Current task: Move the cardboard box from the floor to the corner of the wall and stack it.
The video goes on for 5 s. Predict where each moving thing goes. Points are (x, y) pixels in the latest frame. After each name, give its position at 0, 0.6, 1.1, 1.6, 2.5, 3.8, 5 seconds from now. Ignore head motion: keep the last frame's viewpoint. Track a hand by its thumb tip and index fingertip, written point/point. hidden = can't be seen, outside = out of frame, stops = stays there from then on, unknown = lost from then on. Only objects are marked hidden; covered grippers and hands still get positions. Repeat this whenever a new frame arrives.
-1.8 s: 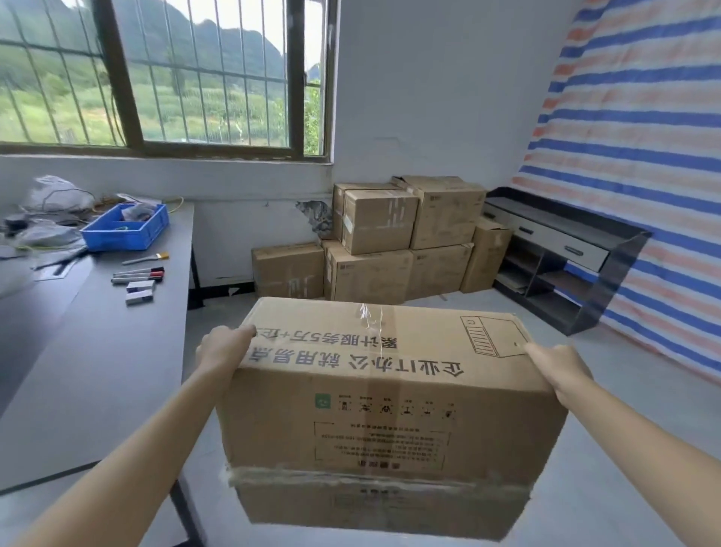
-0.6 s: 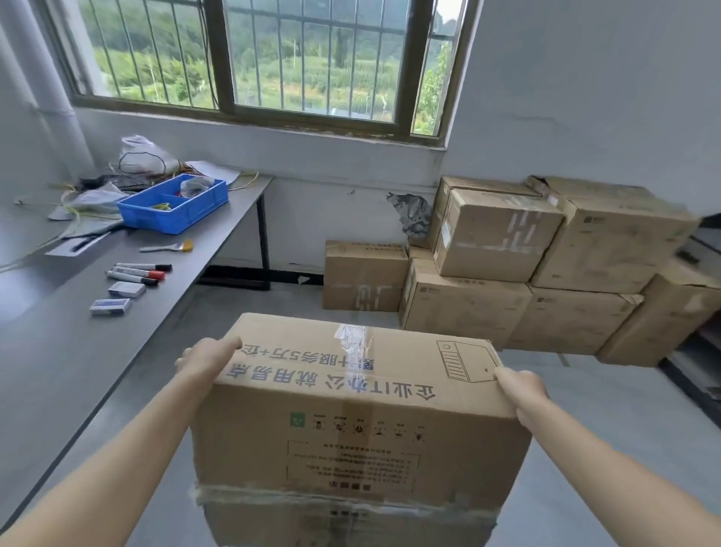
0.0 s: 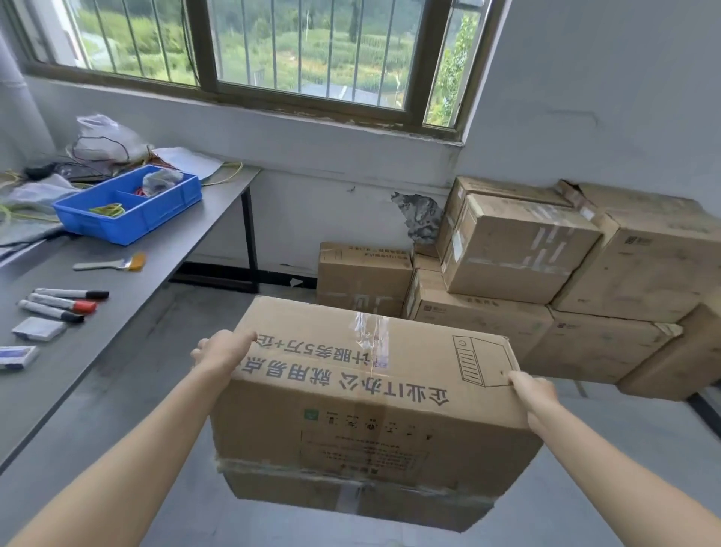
taped brown computer carton with Chinese print: (370, 404) (404, 330) (375, 291) (352, 256) (353, 268) (364, 279) (365, 273)
left hand: (248, 332)/(228, 344) (308, 293)/(289, 308) (296, 261)/(284, 276) (285, 239)/(277, 251) (307, 258)/(301, 266) (326, 275)/(315, 277) (374, 215)/(376, 219)
right hand: (504, 378)/(505, 385) (490, 311)/(491, 321) (445, 277)/(448, 287) (412, 254)/(417, 268) (399, 273)/(403, 280) (383, 284)/(390, 286) (415, 241)/(419, 247)

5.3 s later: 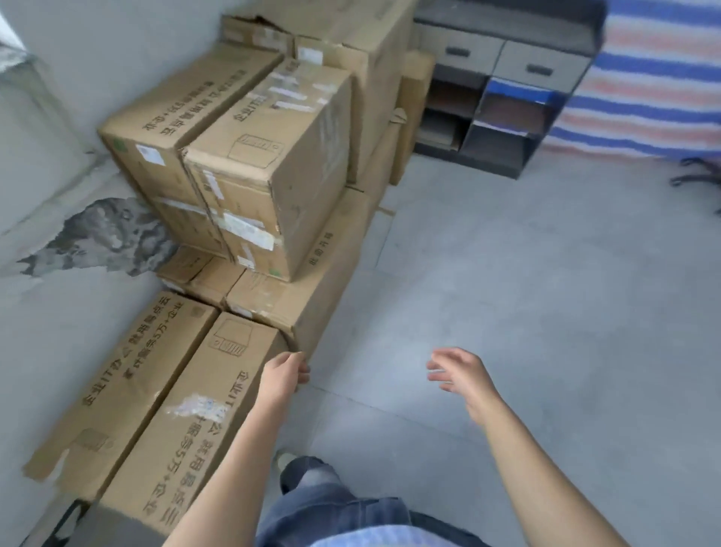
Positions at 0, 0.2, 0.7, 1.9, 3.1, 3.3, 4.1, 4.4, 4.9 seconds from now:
left hand: (299, 358)/(308, 364) (401, 390)/(407, 398) (613, 427)/(613, 436) outside outside outside outside outside outside
right hand: (431, 356)/(429, 358) (559, 448)/(557, 447) (707, 542)/(702, 539) outside outside outside outside outside unknown

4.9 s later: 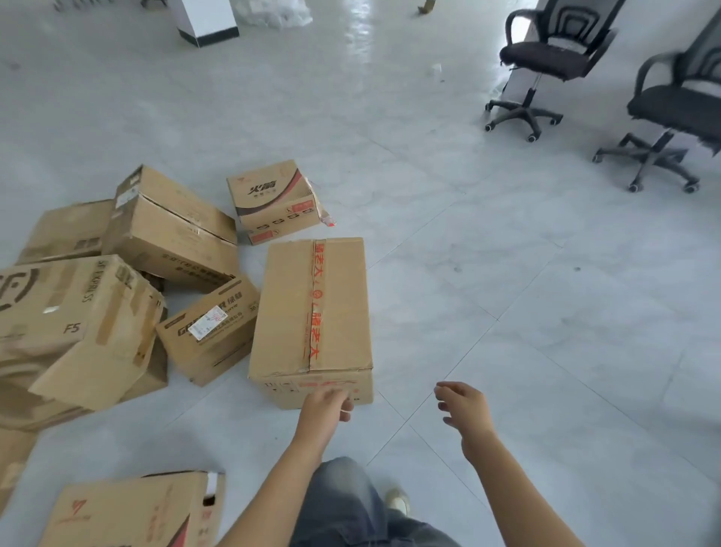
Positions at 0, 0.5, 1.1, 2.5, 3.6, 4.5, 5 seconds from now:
brown computer carton with torn corner and split seam: (175, 229) (175, 229) (175, 229) (175, 229) (175, 229) (156, 219) (157, 212)
left hand: (342, 391)/(354, 398) (395, 251)/(401, 253) (379, 176)/(384, 177) (271, 141)/(276, 139) (168, 162)/(170, 155) (183, 247)/(181, 242) (181, 238)/(179, 234)
right hand: (436, 392)/(433, 390) (480, 264)/(477, 263) (445, 171)/(442, 172) (302, 106)/(301, 105) (192, 131)/(191, 132) (125, 236)/(130, 235) (131, 217)/(135, 218)

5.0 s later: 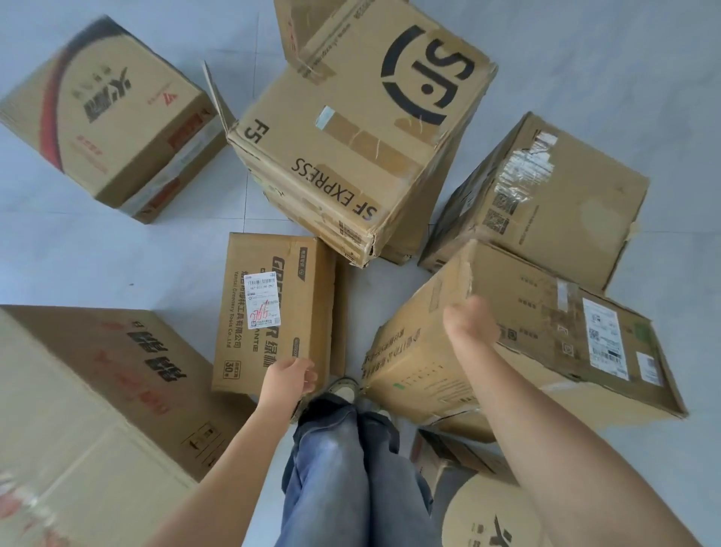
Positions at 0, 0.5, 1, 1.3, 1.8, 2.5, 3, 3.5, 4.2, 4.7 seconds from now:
brown computer carton with torn corner and split seam: (524, 344) (508, 344) outside outside hidden hidden hidden hidden hidden hidden
left hand: (305, 364)/(316, 366) (371, 352)/(372, 354) (517, 117)/(461, 171) unknown
right hand: (459, 304)/(463, 308) outside unknown

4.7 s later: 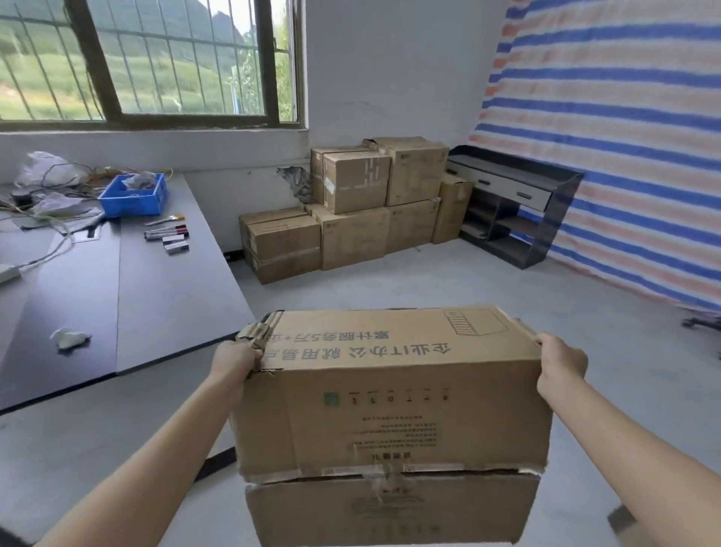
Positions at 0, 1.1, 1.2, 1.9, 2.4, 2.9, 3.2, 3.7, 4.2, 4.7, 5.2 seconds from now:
brown computer carton with torn corner and split seam: (392, 420) (346, 243) (343, 239) (335, 210) (310, 202) (294, 178) (291, 172) (275, 159) (269, 166) stops
left hand: (255, 360)/(256, 354) (276, 236)/(276, 231) (277, 233)/(276, 228) (280, 204)/(278, 202) (261, 194)/(258, 193) (255, 173)/(256, 169) (253, 163)/(255, 159) (243, 157)/(242, 156) (240, 165)/(238, 164) (242, 163)/(234, 165) (273, 161)/(272, 163)
right hand: (537, 339)/(541, 349) (415, 212)/(418, 217) (410, 213)/(412, 218) (380, 188)/(382, 191) (345, 178)/(347, 179) (330, 167)/(332, 169) (322, 161)/(324, 162) (305, 155)/(305, 155) (299, 162)/(303, 165) (298, 160)/(307, 159) (309, 165)/(312, 168)

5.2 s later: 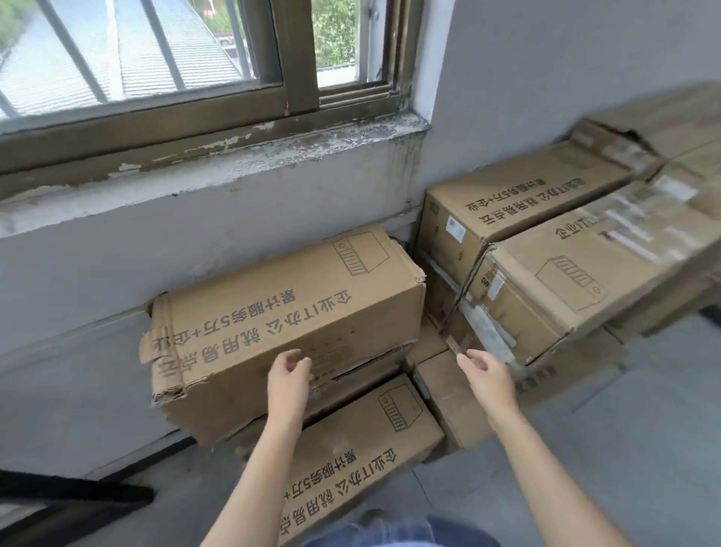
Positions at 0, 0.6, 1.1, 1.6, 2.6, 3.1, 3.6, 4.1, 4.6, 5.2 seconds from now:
left hand: (305, 358)/(301, 350) (450, 440)/(459, 446) outside unknown
right hand: (459, 354)/(464, 349) (566, 506)/(571, 503) outside unknown

